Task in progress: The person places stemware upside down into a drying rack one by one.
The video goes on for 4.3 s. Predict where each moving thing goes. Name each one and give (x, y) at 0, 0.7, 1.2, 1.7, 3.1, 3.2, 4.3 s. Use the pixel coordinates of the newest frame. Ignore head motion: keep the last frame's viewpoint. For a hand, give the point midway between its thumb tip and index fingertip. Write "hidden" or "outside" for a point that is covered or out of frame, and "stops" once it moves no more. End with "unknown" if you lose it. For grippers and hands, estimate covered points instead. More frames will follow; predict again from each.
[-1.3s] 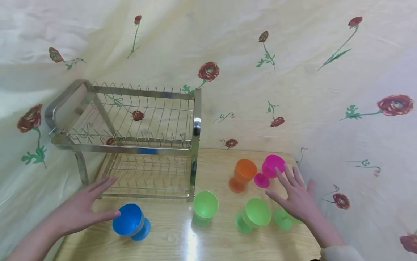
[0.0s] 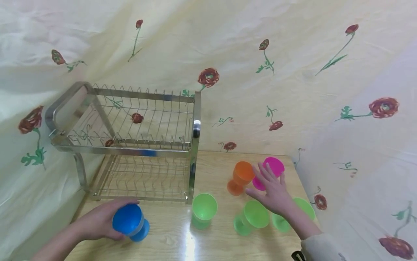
blue plastic goblet: (131, 223) (136, 206) (144, 193) (155, 189) (171, 188) (170, 188) (185, 190)
left hand: (140, 221) (138, 197) (138, 184) (147, 179) (169, 192) (168, 192) (182, 198)
right hand: (255, 179) (222, 190) (192, 196) (181, 194) (196, 189) (196, 189) (209, 196)

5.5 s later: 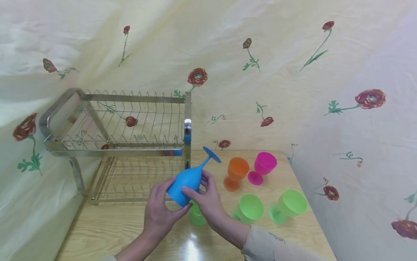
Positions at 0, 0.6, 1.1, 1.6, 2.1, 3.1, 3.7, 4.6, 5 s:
blue plastic goblet: (190, 182) (194, 181) (203, 176) (213, 164) (214, 146) (189, 119) (170, 101) (152, 104) (152, 109)
left hand: (189, 193) (195, 193) (191, 193) (138, 173) (87, 151) (62, 151) (65, 147) stops
right hand: (199, 178) (203, 177) (214, 174) (224, 161) (224, 142) (199, 116) (177, 98) (156, 101) (156, 106)

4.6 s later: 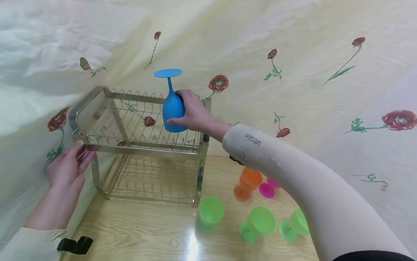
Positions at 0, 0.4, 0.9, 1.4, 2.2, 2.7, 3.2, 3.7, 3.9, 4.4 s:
blue plastic goblet: (173, 107) (173, 111) (176, 113) (175, 112) (179, 114) stops
left hand: (89, 141) (89, 142) (89, 142) (89, 142) (89, 142) (89, 141) (117, 157) (188, 190) (202, 197) (214, 204)
right hand: (178, 105) (177, 109) (180, 108) (181, 109) (184, 111) (191, 108) (236, 115) (268, 150) (268, 163) (269, 184)

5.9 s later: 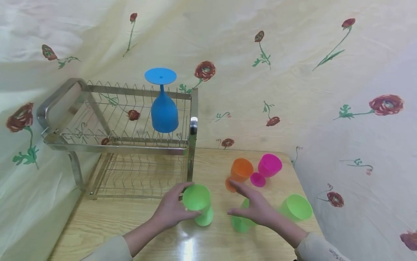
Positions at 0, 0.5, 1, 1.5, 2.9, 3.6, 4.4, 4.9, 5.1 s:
green plastic goblet: (198, 203) (196, 200) (196, 194) (193, 191) (191, 192) (188, 189) (190, 190) (192, 188) (195, 188)
left hand: (204, 199) (202, 193) (201, 187) (195, 183) (192, 196) (185, 195) (190, 197) (194, 196) (191, 197)
right hand: (235, 195) (216, 198) (211, 199) (208, 201) (214, 188) (214, 200) (204, 187) (202, 183) (204, 183)

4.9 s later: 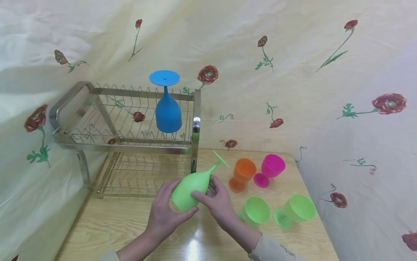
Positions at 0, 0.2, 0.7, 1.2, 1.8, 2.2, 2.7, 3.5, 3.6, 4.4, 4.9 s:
green plastic goblet: (195, 187) (198, 188) (206, 172) (180, 137) (126, 103) (115, 96) (120, 105) (125, 113) (125, 113) (127, 108) (127, 108)
left hand: (196, 195) (193, 196) (130, 173) (80, 149) (80, 141) (76, 142) (75, 145) (74, 145) (75, 145) (76, 139) (89, 147)
right hand: (204, 183) (207, 182) (214, 170) (188, 138) (132, 103) (120, 94) (125, 104) (129, 112) (129, 111) (145, 115) (230, 141)

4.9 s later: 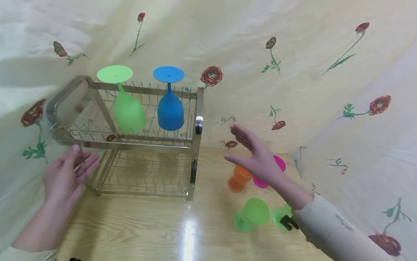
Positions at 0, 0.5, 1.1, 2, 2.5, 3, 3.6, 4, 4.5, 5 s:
green plastic goblet: (253, 215) (253, 215) (253, 215) (253, 211) (243, 202) (227, 194) (213, 189) (209, 188) (202, 191) (196, 191)
left hand: (87, 147) (109, 164) (131, 173) (147, 189) (159, 193) (188, 201) (203, 198) (203, 198) (192, 197) (186, 193)
right hand: (235, 142) (262, 172) (261, 202) (261, 210) (253, 198) (241, 186) (227, 185) (224, 184) (224, 188) (223, 193)

